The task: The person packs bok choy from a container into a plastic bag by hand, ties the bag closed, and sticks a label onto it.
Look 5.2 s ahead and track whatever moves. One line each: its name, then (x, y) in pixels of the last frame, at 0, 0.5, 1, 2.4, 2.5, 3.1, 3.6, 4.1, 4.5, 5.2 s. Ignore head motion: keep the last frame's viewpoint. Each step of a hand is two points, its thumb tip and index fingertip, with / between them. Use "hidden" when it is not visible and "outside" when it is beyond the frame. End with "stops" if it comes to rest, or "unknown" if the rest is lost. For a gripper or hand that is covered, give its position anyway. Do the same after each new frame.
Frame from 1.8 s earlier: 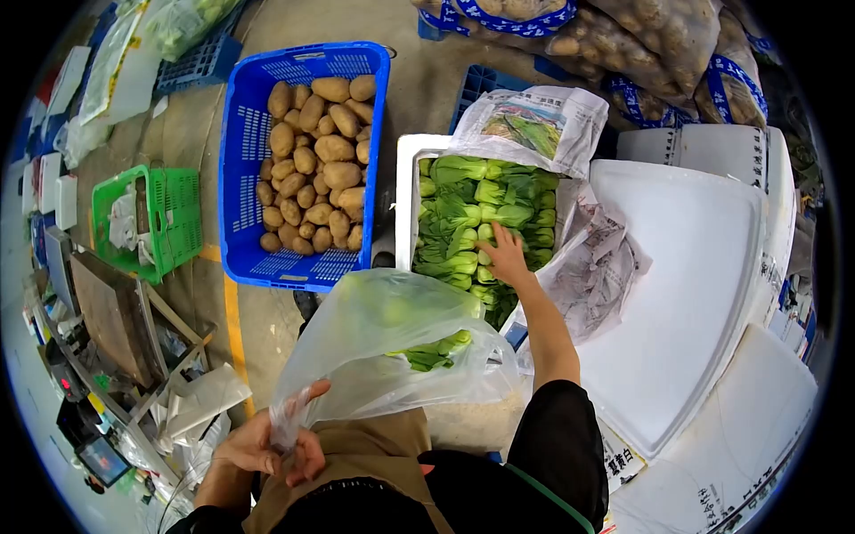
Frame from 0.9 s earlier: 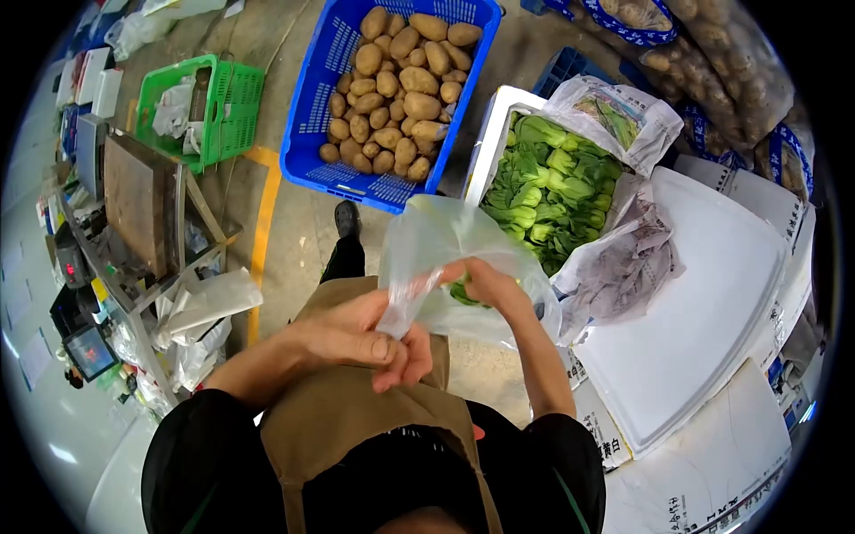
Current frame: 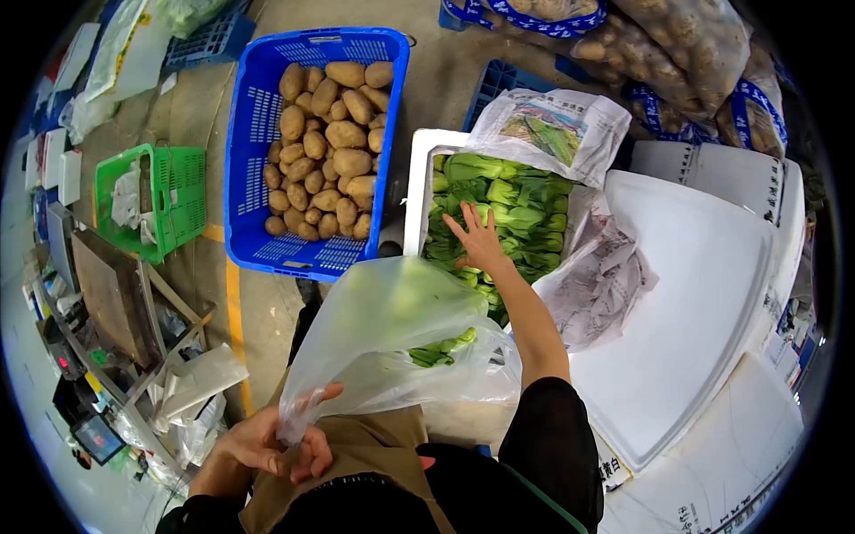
clear plastic bag: (398, 340) (392, 324) (394, 322) (350, 394) (342, 401) (338, 429) (371, 416) (414, 382) (424, 350) (383, 382)
bok choy bunch: (468, 224) (468, 224) (456, 231) (543, 357) (500, 380) (409, 339) (406, 339) (391, 354) hidden hidden
bok choy bunch: hidden hidden hidden hidden hidden hidden hidden (522, 276) (522, 276) (520, 371)
left hand: (281, 475)/(334, 392) (273, 454)/(333, 386) (281, 459)/(332, 381) (282, 452)/(317, 378) (286, 456)/(320, 381) (263, 472)/(315, 390) (272, 470)/(317, 386) (272, 460)/(311, 387) (292, 436)/(319, 382) (279, 450)/(317, 363)
right hand: (459, 259)/(450, 218) (459, 265)/(452, 238) (453, 254)/(452, 239) (554, 383)/(548, 345) (520, 408)/(516, 368) (358, 352)/(361, 345) (353, 319)/(359, 299) (383, 343)/(375, 328) (522, 297)/(522, 254) (533, 382)/(557, 355)

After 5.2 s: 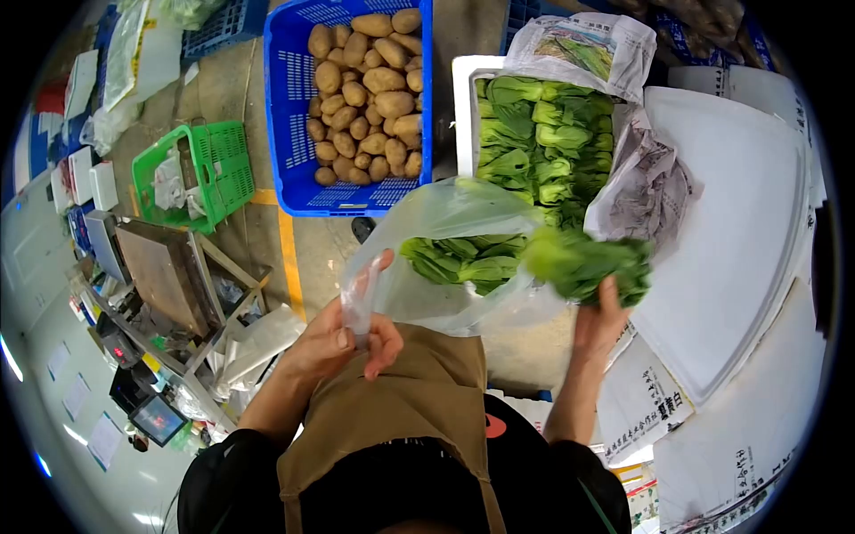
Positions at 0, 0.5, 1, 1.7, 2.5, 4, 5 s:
clear plastic bag: (454, 258) (446, 283) (481, 271) (489, 256) (484, 268) (512, 275) (468, 327)
bok choy bunch: (588, 267) (441, 276) hidden hidden hidden hidden hidden
bok choy bunch: hidden hidden (592, 218) (592, 218) (612, 232) hidden hidden
bok choy bunch: hidden hidden hidden hidden hidden (585, 253) (460, 281)
left hand: (344, 332)/(383, 257) (327, 369)/(376, 305) (345, 370)/(379, 305) (356, 343)/(381, 300) (363, 349)/(398, 282) (345, 378)/(393, 307) (336, 383)/(402, 325)
right hand: (602, 275)/(622, 250) (431, 281)/(431, 282) (597, 225)/(606, 218) (591, 242)/(576, 214) (603, 251)/(631, 220) (580, 262)/(581, 255) (495, 301)/(493, 274)

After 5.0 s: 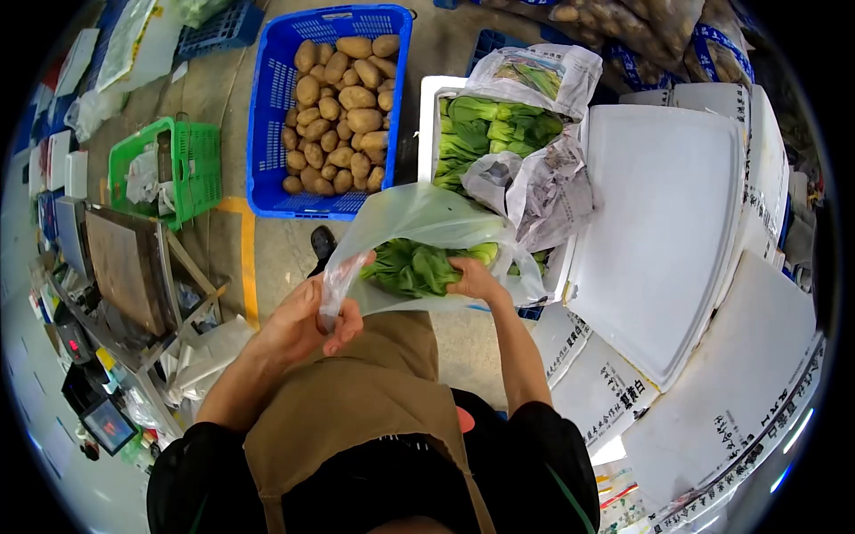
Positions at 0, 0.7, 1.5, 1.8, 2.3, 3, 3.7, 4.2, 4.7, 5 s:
clear plastic bag: (430, 250) (397, 270) (52, 327) (56, 333) (76, 313) (84, 284) (107, 270) (94, 264) stops
crumpled newspaper sheet: (537, 191) (537, 191) (537, 191) (537, 191) (537, 191) (537, 191) (537, 191) (536, 196) (440, 185) (234, 135)
left hand: (312, 283)/(370, 263) (157, 297)/(213, 301) unknown
right hand: (450, 286)/(448, 263) (551, 278)/(568, 273) (24, 309)/(22, 294) (48, 313)/(49, 297) (76, 307)/(73, 295) (58, 290)/(56, 284) (99, 260)/(87, 241) (454, 236)/(510, 242) (367, 227)/(370, 224) (295, 196)/(296, 180)

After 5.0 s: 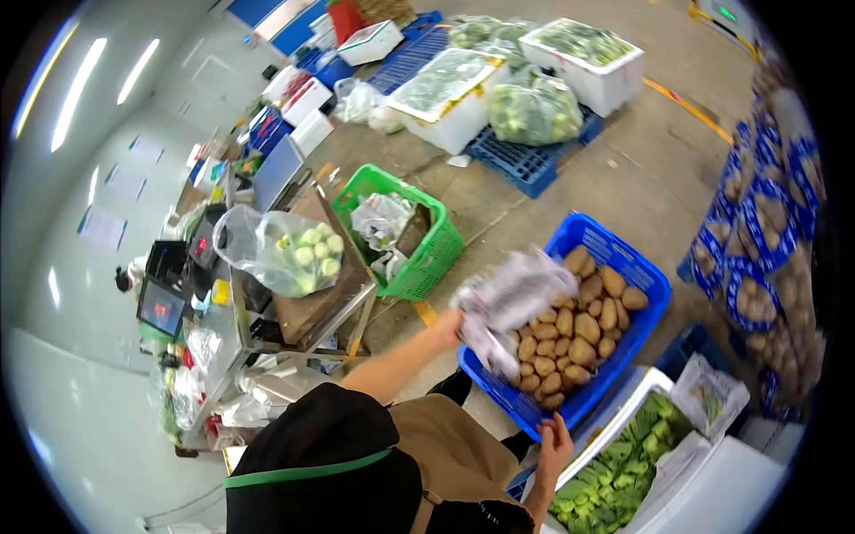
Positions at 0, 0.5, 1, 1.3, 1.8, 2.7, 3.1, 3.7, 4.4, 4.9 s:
bok choy bunch: hidden hidden hidden (650, 433) (650, 433) (641, 451) (577, 515) (578, 508) (540, 532) (571, 531)
crumpled newspaper sheet: (508, 304) (372, 226) (383, 226) stops
left hand: (470, 312)/(480, 306) (355, 206)/(356, 209) (518, 397)/(520, 392) (632, 463)/(632, 458) (653, 454)/(678, 441) (669, 461)/(669, 453) (623, 488)/(636, 475) (599, 513)/(604, 500) (599, 502)/(618, 489) (611, 524)/(620, 517)
right hand: (548, 427)/(554, 414) (494, 406)/(503, 396) (601, 481)/(609, 484) (635, 468)/(642, 461) (661, 505)/(662, 503) (650, 485)/(645, 473) outside/(596, 515) (592, 515)/(592, 503) outside outside/(596, 521)

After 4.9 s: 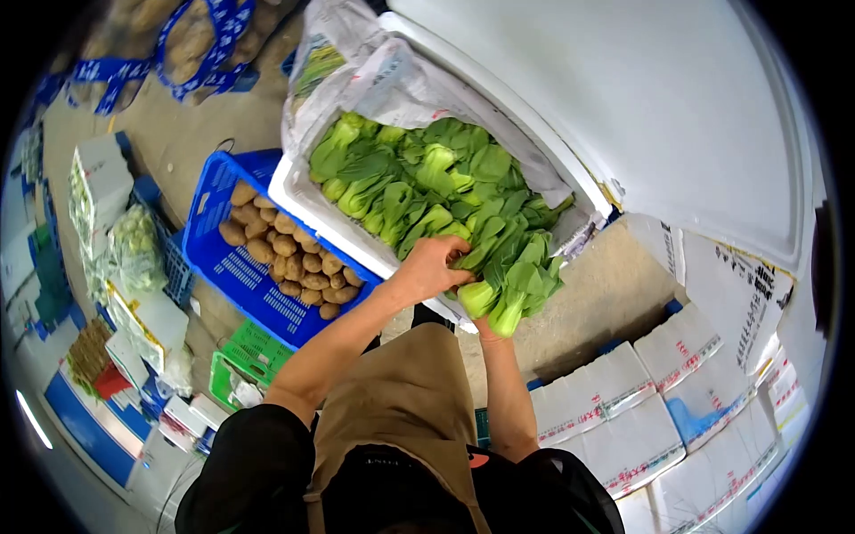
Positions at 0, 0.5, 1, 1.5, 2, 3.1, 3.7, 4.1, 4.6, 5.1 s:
bok choy bunch: (512, 283) (406, 281) (261, 306) (342, 321) (521, 355) (556, 315) (355, 330) (259, 482) (242, 497) (275, 465)
bok choy head: hidden hidden hidden hidden (507, 228) (473, 204) (280, 412) (275, 532) (251, 531) hidden
left hand: (468, 275)/(466, 249) (309, 310)/(303, 297) (229, 400)/(232, 401) (283, 327)/(282, 317) (502, 251)/(495, 210) (456, 210)/(468, 211) (284, 425)/(284, 389) outside/(272, 529) (252, 526)/(249, 519) (267, 488)/(270, 482)
right hand: (516, 274)/(496, 253) (378, 294)/(354, 269) (221, 360)/(204, 339) (296, 342)/(276, 331) (537, 363)/(516, 334) (569, 348)/(554, 301) (339, 388)/(330, 368) (268, 528)/(263, 512) (252, 530)/(254, 523) (266, 498)/(274, 494)

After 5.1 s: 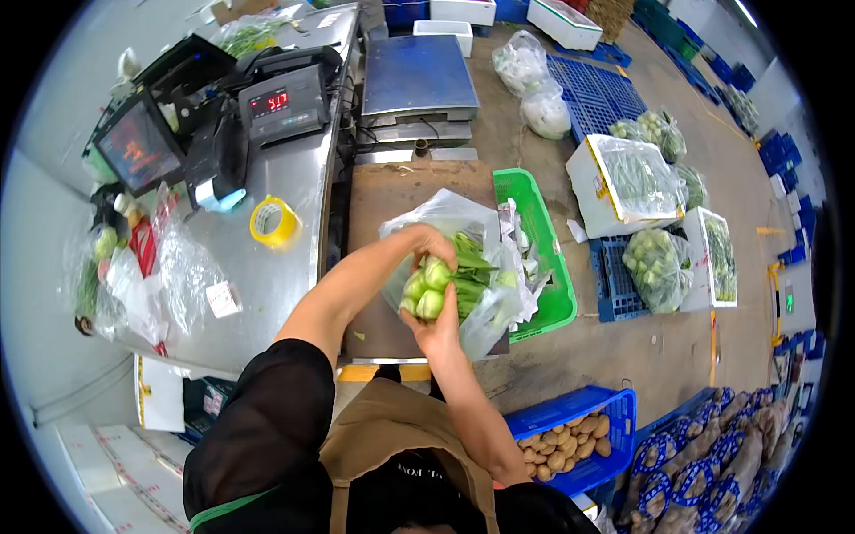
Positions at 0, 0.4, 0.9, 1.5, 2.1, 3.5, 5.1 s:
clear plastic bag: (461, 267) (451, 262) (427, 244) (430, 281) (410, 290) (431, 285) (431, 285)
bok choy bunch: (444, 280) (444, 231) (441, 242) hidden hidden hidden hidden
white foam box with yellow tape: (160, 394) (160, 394) (160, 394) (160, 394) (160, 394) (134, 389) (390, 44)
left hand: (450, 273)/(446, 276) (416, 217)/(414, 214) (364, 242)/(362, 239) (363, 274)/(363, 274) (211, 366)/(211, 358) (138, 410)/(130, 410) (175, 68)/(149, 59)
right hand: (453, 286)/(432, 282) (442, 228)/(428, 235) (427, 223)/(411, 219) (380, 263)/(386, 258) (404, 285)/(413, 280) (150, 361)/(139, 349) (428, 467)/(437, 455)

